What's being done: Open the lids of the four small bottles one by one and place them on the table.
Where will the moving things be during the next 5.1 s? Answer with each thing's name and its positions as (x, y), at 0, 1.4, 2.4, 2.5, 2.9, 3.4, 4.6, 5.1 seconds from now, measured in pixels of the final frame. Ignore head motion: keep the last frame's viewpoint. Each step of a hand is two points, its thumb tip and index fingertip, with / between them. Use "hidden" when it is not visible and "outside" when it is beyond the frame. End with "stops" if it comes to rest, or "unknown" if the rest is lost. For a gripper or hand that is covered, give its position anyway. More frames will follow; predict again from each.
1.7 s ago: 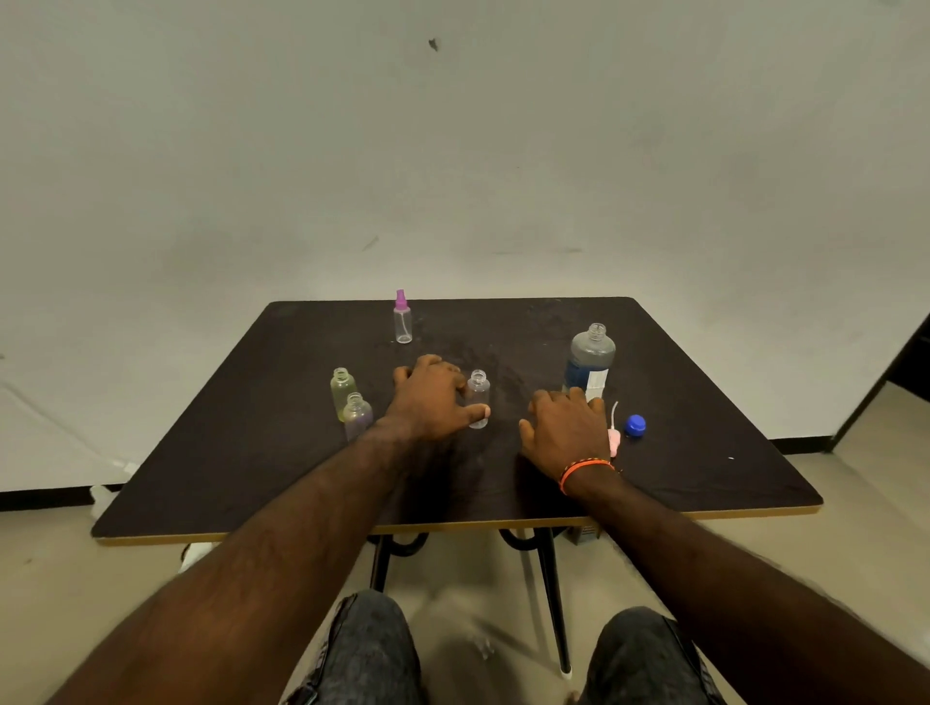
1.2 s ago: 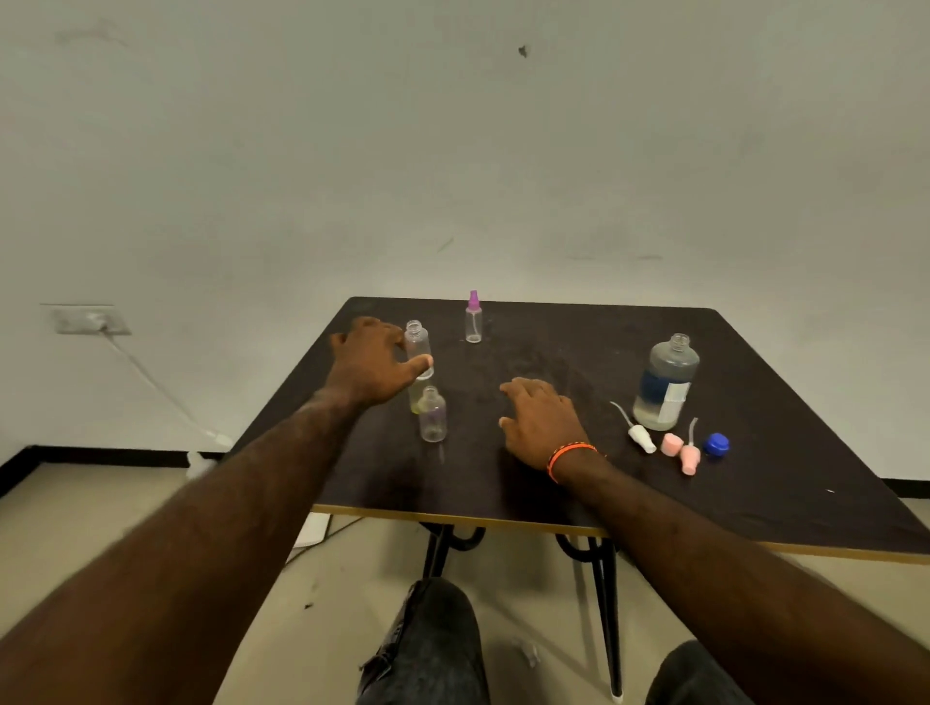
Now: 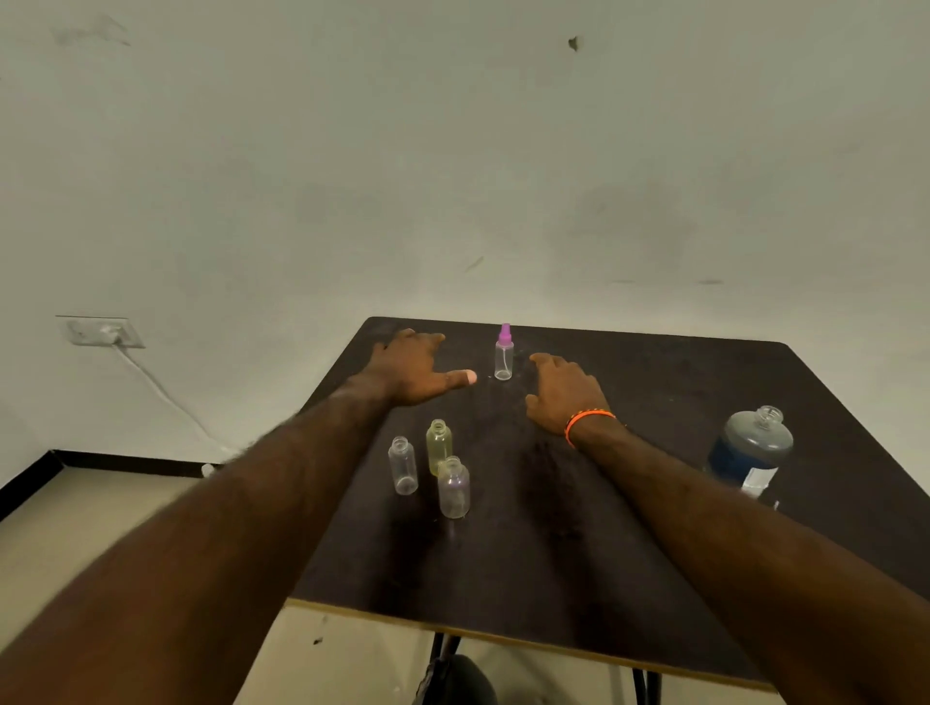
small clear bottle: (503, 360) (591, 487) (602, 506) (604, 508) (600, 501) (601, 502) (612, 499) (698, 532)
purple spray cap with tube: (504, 334) (599, 451) (618, 476) (618, 478) (618, 481) (621, 482) (693, 460) outside
left hand: (474, 372)/(440, 334) (574, 507)/(563, 411) (605, 519)/(589, 478) (605, 518)/(590, 478) (606, 518)/(591, 479) (606, 519)/(590, 484) (630, 512)/(603, 477) (724, 549)/(682, 508)
right hand: (531, 397)/(536, 356) (580, 483)/(596, 458) (604, 481)/(610, 485) (606, 483)/(605, 474) (605, 487)/(607, 441) (604, 474)/(612, 435) (671, 449)/(679, 423) (894, 550)/(914, 541)

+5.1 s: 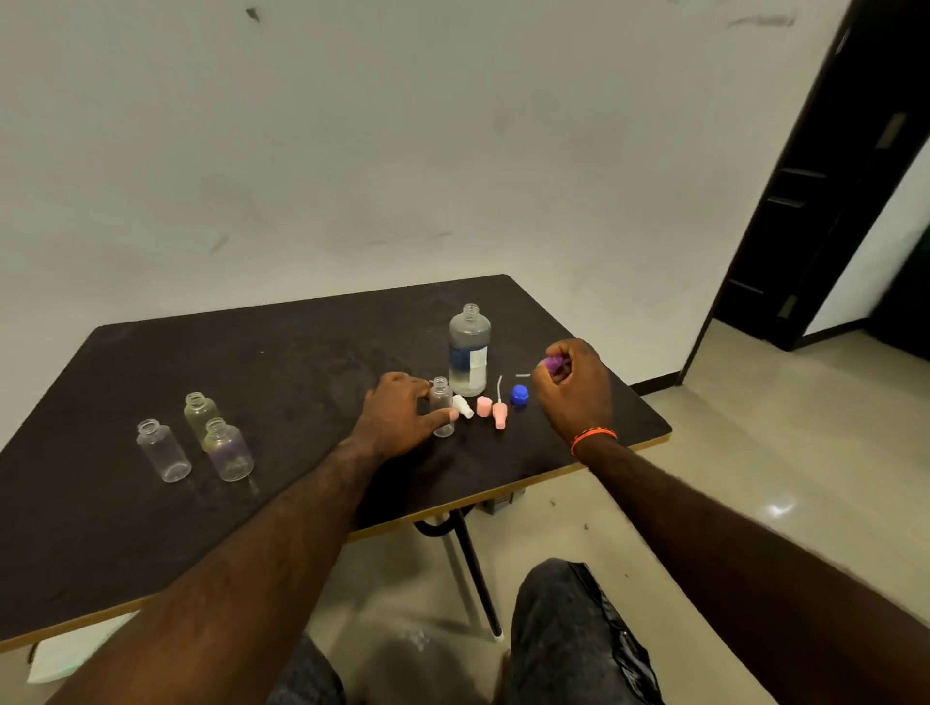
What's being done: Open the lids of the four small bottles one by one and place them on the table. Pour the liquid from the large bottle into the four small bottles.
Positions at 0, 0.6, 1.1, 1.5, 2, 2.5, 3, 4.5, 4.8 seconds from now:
small clear bottle: (442, 407) (443, 411) (416, 410) (336, 409) (343, 409) (350, 407) stops
purple spray cap with tube: (552, 365) (538, 404) (532, 406) stops
large clear bottle with blue and white label: (468, 352) (468, 352) (468, 352) (468, 352) (468, 352) (468, 352) (468, 352) (412, 366) (405, 386)
left hand: (457, 410)/(434, 398) (457, 414)/(434, 397) (426, 415)/(403, 405) (351, 416)/(315, 420) (359, 417)/(334, 423) (365, 415)/(343, 420) (377, 398)/(329, 354) (395, 385)/(381, 323) (377, 410)/(351, 342)
right hand: (541, 368)/(548, 358) (533, 403)/(544, 402) (492, 400)/(500, 375) (376, 412)/(369, 387) (374, 421)/(366, 390) (436, 338)/(444, 298) (450, 357)/(486, 297) (392, 370)/(418, 337) (389, 385)/(417, 351)

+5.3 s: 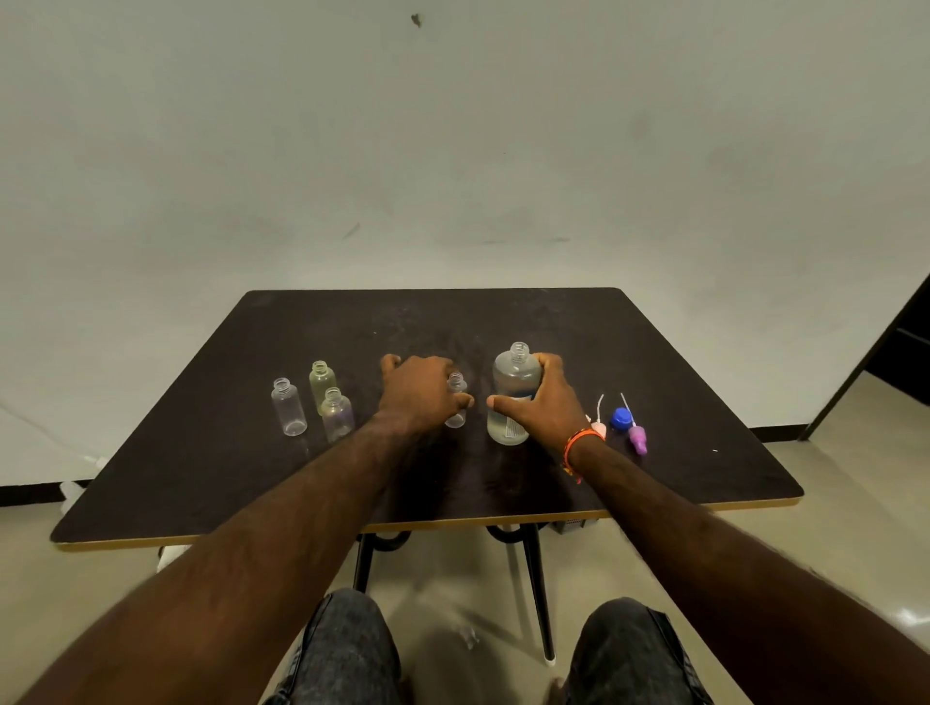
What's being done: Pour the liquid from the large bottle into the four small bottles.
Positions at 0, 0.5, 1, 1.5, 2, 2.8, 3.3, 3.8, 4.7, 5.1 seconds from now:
small clear bottle: (456, 400) (473, 426) (475, 427) stops
large clear bottle with blue and white label: (513, 394) (521, 395) (525, 426) (524, 428) (519, 428) (521, 420) stops
left hand: (473, 395)/(453, 384) (487, 420)/(472, 408) (489, 424)/(482, 407) (487, 431)/(474, 408) (489, 430)/(478, 411) (488, 428)/(478, 407) stops
right hand: (492, 402)/(526, 364) (507, 403)/(524, 350) (519, 437)/(525, 380) (520, 443)/(524, 384) (521, 445)/(522, 387) (526, 440)/(522, 379) (527, 439)/(522, 378) stops

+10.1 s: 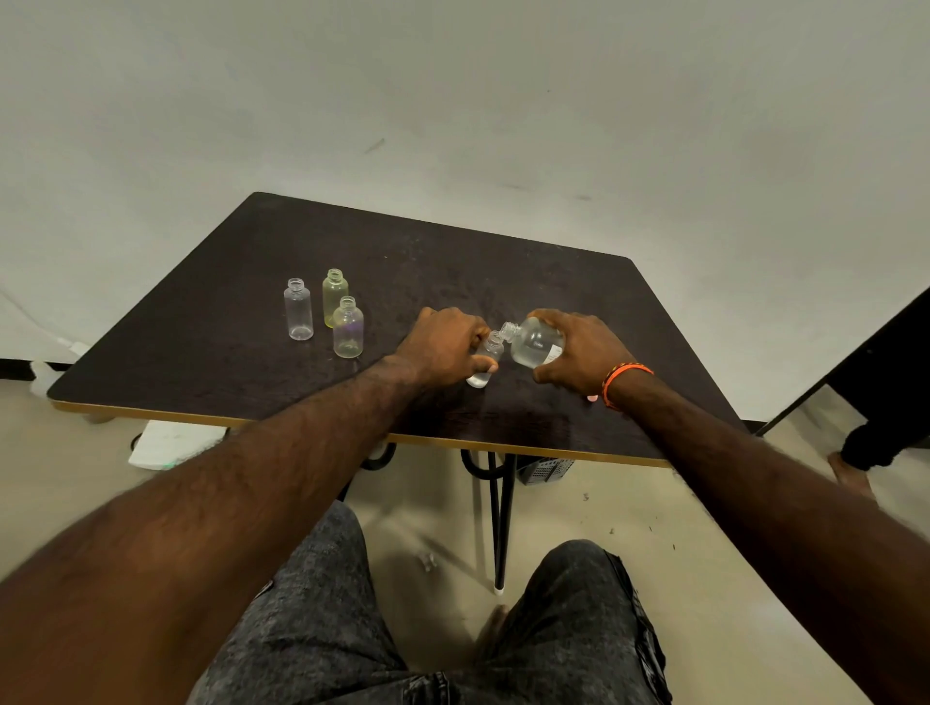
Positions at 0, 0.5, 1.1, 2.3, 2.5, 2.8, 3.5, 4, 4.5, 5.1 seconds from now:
small clear bottle: (485, 359) (484, 360) (485, 360) (483, 360) (483, 360) (484, 359) (481, 359) (482, 337) (493, 307) (493, 305)
large clear bottle with blue and white label: (541, 345) (540, 345) (540, 345) (539, 345) (538, 346) (536, 345) (536, 350) (543, 330) stops
left hand: (495, 358)/(484, 338) (495, 361)/(484, 340) (495, 359)/(484, 340) (495, 359)/(484, 341) (494, 359)/(482, 341) (493, 358)/(480, 340) (491, 358)/(475, 340) (491, 340)/(475, 324) (499, 306)/(487, 288) (479, 308)/(470, 261)
right hand: (528, 377)/(531, 319) (527, 377)/(529, 319) (530, 378)/(532, 320) (527, 378)/(530, 319) (525, 378)/(529, 318) (526, 377)/(528, 318) (523, 373)/(530, 318) (524, 337)/(553, 300) (522, 330)/(545, 293) (524, 336)/(551, 298)

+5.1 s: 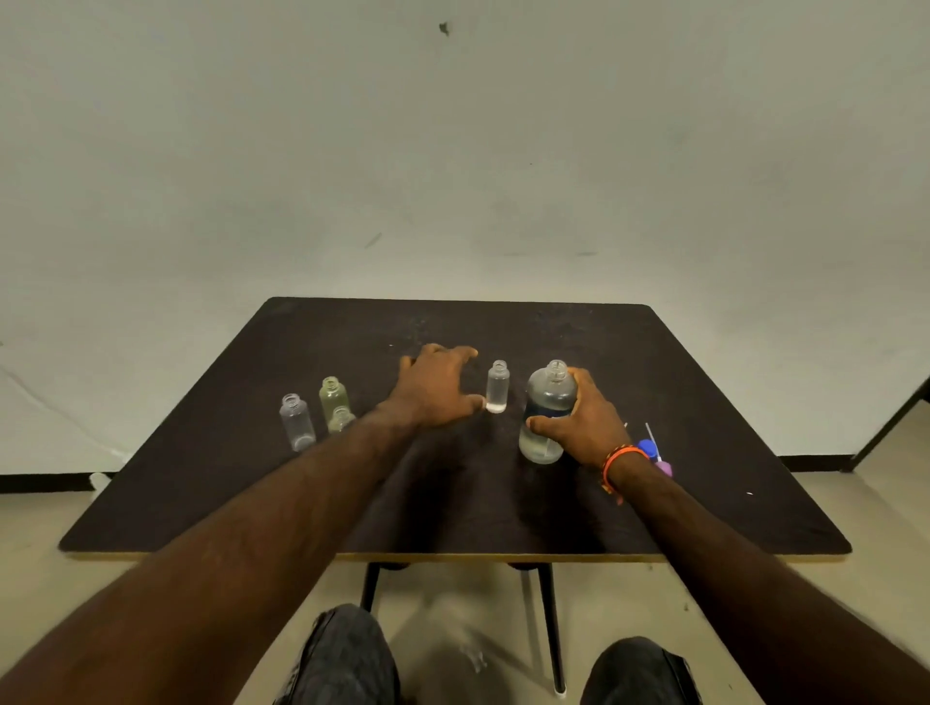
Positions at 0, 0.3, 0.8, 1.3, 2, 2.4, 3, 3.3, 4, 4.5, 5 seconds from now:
large clear bottle with blue and white label: (546, 413) (542, 412) (544, 418) (544, 418) (544, 418) (544, 418) (534, 421) (520, 426) (519, 425) (527, 424) (528, 423)
small rounded purple-tinted bottle: (341, 422) (341, 422) (353, 432) (361, 435) (492, 438) (483, 438) (472, 434) (469, 434) (478, 432) stops
left hand: (480, 396)/(468, 346) (406, 392)/(382, 346) (369, 441)/(351, 388) (371, 428)/(355, 394) (501, 441)/(490, 396) (495, 442)/(486, 410) (484, 438)/(470, 414) (479, 440)/(466, 412) (487, 437)/(476, 404) (494, 437)/(482, 402) (493, 437)/(484, 403)
right hand: (530, 424)/(555, 377) (524, 422)/(555, 381) (439, 455)/(452, 395) (390, 475)/(387, 409) (534, 453)/(551, 446) (526, 429)/(577, 373) (516, 434)/(533, 375) (514, 450)/(514, 385) (520, 449)/(514, 384) (527, 451)/(519, 386) (527, 450)/(519, 385)

